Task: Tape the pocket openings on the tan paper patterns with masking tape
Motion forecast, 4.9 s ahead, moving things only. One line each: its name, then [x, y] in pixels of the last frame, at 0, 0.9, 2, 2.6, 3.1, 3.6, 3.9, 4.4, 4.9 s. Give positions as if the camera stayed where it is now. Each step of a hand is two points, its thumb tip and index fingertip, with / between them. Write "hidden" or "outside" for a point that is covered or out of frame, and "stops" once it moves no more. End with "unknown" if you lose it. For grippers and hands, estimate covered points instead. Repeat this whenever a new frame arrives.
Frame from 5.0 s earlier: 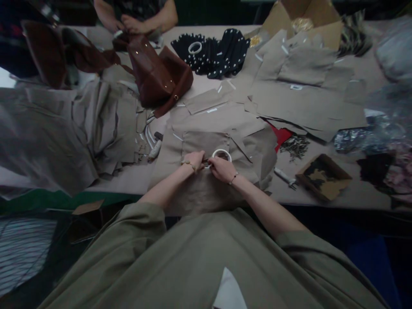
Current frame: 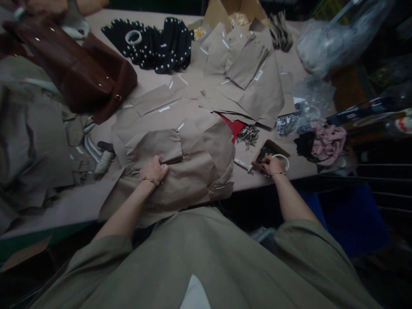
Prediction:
white masking tape roll: [280, 163] [194, 173] [173, 148] [174, 148] [173, 148] [173, 150] [175, 178] [173, 180] [202, 137]
tan pattern panel with pocket: [164, 167] [156, 169] [161, 169] [160, 168] [159, 168] [159, 169] [153, 170] [153, 170] [158, 167]
small dark metal plate: hidden [184, 176] [160, 165] [159, 163] [158, 164] [158, 163] [156, 167] stops
left hand: [165, 164]/[160, 163] [182, 179]/[185, 175] [156, 168]/[158, 165] [156, 168]/[158, 164] [156, 168]/[158, 166] [160, 168]/[153, 163] [165, 180]/[166, 174] [163, 182]/[166, 180] [155, 170]/[159, 165]
right hand: [264, 161]/[264, 163] [184, 175]/[188, 175] [162, 163]/[162, 163] [163, 164]/[161, 160] [161, 165]/[163, 162] [164, 164]/[162, 162] [168, 184]/[165, 165] [166, 182]/[167, 183] [193, 137]/[198, 126]

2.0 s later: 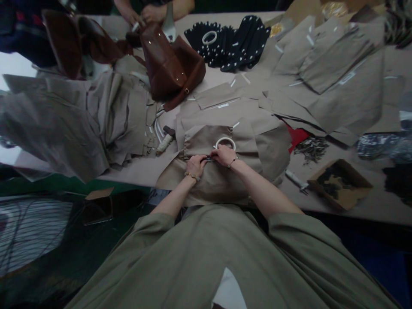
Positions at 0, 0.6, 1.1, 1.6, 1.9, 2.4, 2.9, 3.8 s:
white masking tape roll: [225, 145] [225, 145] [224, 145] [225, 147] [225, 174] [224, 175] [262, 141] [265, 141]
left hand: [205, 160]/[207, 157] [205, 160]/[207, 156] [205, 160]/[206, 158] [208, 161]/[202, 154] [215, 173]/[217, 167] [215, 174]/[217, 173] [206, 161]/[210, 158] [207, 158]/[204, 155]
right hand: [211, 157]/[210, 156] [212, 157]/[210, 154] [209, 158]/[212, 156] [214, 158]/[211, 155] [217, 178]/[218, 159] [218, 175]/[217, 176] [254, 139]/[259, 129] [250, 142]/[252, 134]

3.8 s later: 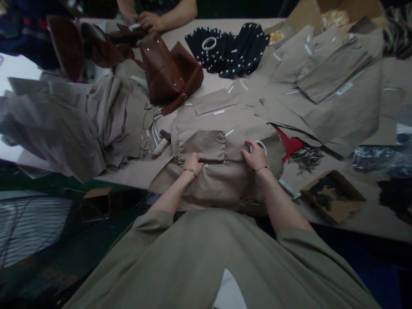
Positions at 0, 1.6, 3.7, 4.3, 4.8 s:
white masking tape roll: [258, 150] [310, 154] [341, 200] [337, 201] [232, 192]
tan pattern panel with pocket: [206, 165] [283, 78] stops
tan pattern panel with pocket: hidden [245, 174] [218, 157] [214, 159] [213, 165]
left hand: [201, 164]/[199, 161] [216, 162]/[216, 163] [216, 161]/[210, 159] [217, 158]/[212, 156] [226, 190]/[227, 185]
right hand: [243, 150]/[245, 142] [325, 136]/[299, 135] [314, 191]/[322, 194] [318, 193]/[322, 192] [228, 187]/[231, 187]

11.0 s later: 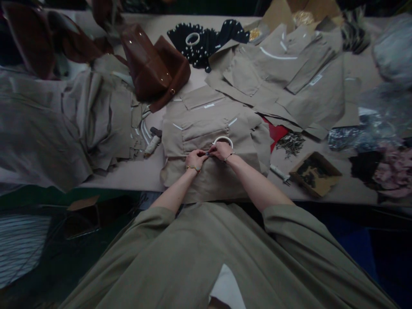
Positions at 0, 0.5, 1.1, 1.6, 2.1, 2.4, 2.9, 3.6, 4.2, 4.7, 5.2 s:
white masking tape roll: [223, 145] [223, 145] [223, 145] [223, 146] [223, 146] [224, 146] [222, 143] [225, 156] [224, 170] [263, 161] [267, 159]
left hand: [207, 156]/[206, 153] [207, 157]/[206, 154] [207, 157]/[206, 154] [204, 155]/[205, 154] [204, 154]/[205, 153] [205, 153]/[205, 153] [204, 155]/[203, 153] [216, 158]/[217, 150] [213, 171]/[215, 173] [205, 154]/[207, 153] [207, 155]/[199, 151]
right hand: [210, 154]/[209, 152] [210, 153]/[208, 152] [210, 154]/[208, 151] [208, 155]/[209, 153] [209, 155]/[209, 154] [210, 153]/[209, 151] [209, 153]/[209, 152] [218, 162]/[218, 144] [215, 171]/[213, 173] [264, 158]/[264, 152] [254, 156]/[258, 149]

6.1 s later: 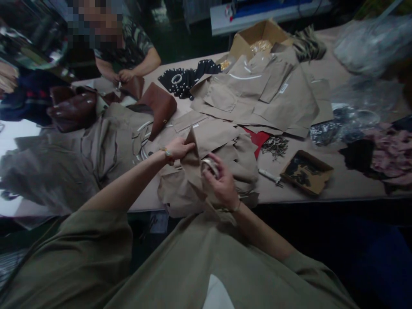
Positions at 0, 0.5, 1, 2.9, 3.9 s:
white masking tape roll: [210, 168] [238, 167] [256, 166] [333, 178] [321, 174]
tan pattern panel with pocket: [193, 167] [169, 131] [207, 171] hidden [262, 86]
left hand: [199, 146]/[195, 150] [179, 124]/[173, 130] [167, 165]/[162, 161] unknown
right hand: [207, 169]/[210, 151] [275, 128]/[246, 129] [247, 169]/[248, 163] [313, 174]/[312, 170] [300, 174]/[297, 173]

